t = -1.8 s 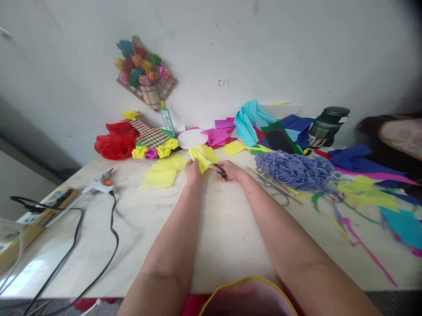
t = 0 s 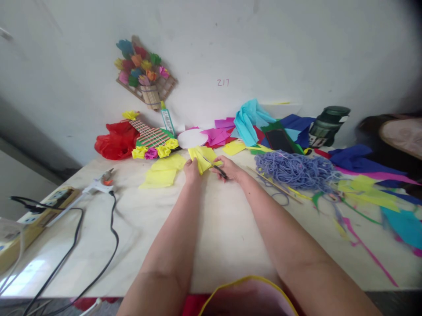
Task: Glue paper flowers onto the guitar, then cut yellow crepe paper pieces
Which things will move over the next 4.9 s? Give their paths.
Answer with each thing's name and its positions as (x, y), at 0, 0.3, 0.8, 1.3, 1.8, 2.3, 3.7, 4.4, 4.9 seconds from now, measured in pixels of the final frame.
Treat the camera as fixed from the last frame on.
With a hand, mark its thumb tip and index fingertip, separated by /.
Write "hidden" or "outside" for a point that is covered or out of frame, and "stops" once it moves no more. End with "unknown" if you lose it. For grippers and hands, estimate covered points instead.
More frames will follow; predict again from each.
right hand: (210, 169)/(213, 162) (211, 169)/(210, 165) (211, 164)/(215, 171) (210, 164)/(216, 170) (209, 165)/(215, 170) (209, 166)/(214, 170) (211, 162)/(216, 168) stops

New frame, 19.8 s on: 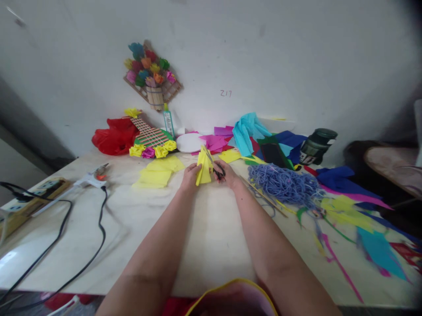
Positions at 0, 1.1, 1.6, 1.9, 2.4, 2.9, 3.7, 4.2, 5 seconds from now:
black-handled scissors: (214, 165) (212, 165) (211, 165) (211, 165) (211, 165) (221, 160) (220, 166) (231, 172) (231, 172)
left hand: (203, 165)/(203, 166) (200, 166)/(198, 168) (200, 167)/(197, 169) (199, 167)/(197, 170) (199, 167)/(196, 170) (197, 162)/(196, 164) stops
right hand: (214, 165)/(213, 165) (210, 166)/(210, 165) (209, 168)/(211, 164) (210, 165)/(210, 166) (209, 167)/(211, 164) (218, 162)/(219, 163) (225, 169)/(226, 168) (207, 166)/(206, 171) (209, 168)/(211, 172)

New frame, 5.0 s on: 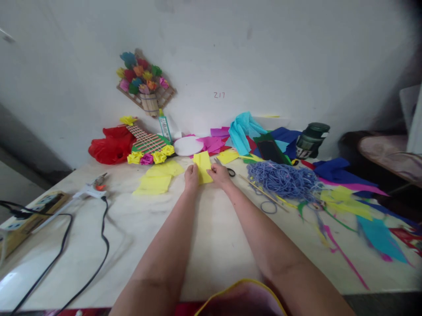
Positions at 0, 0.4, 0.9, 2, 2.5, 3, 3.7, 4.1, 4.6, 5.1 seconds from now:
yellow crepe paper piece: hidden hidden hidden hidden hidden hidden hidden hidden (184, 164) (169, 169)
right hand: (208, 170)/(210, 173) (209, 170)/(211, 174) (210, 170)/(212, 173) (216, 163)/(212, 161) (214, 168)/(211, 160) (212, 170)/(214, 153) (216, 173)/(211, 168) (215, 163)/(217, 163) stops

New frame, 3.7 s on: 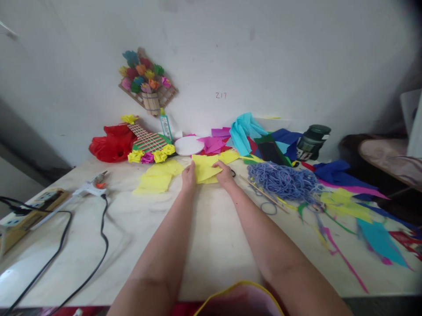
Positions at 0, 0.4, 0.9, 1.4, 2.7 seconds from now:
yellow crepe paper piece: hidden hidden (185, 163) (170, 169) (168, 172)
left hand: (194, 161)/(198, 166) (199, 163)/(201, 166) (176, 163)/(177, 166) (157, 169)/(146, 166) (203, 165)/(192, 159)
right hand: (216, 173)/(212, 168) (216, 163)/(218, 164) (216, 162)/(217, 164) (216, 164)/(216, 166) (219, 170)/(212, 165)

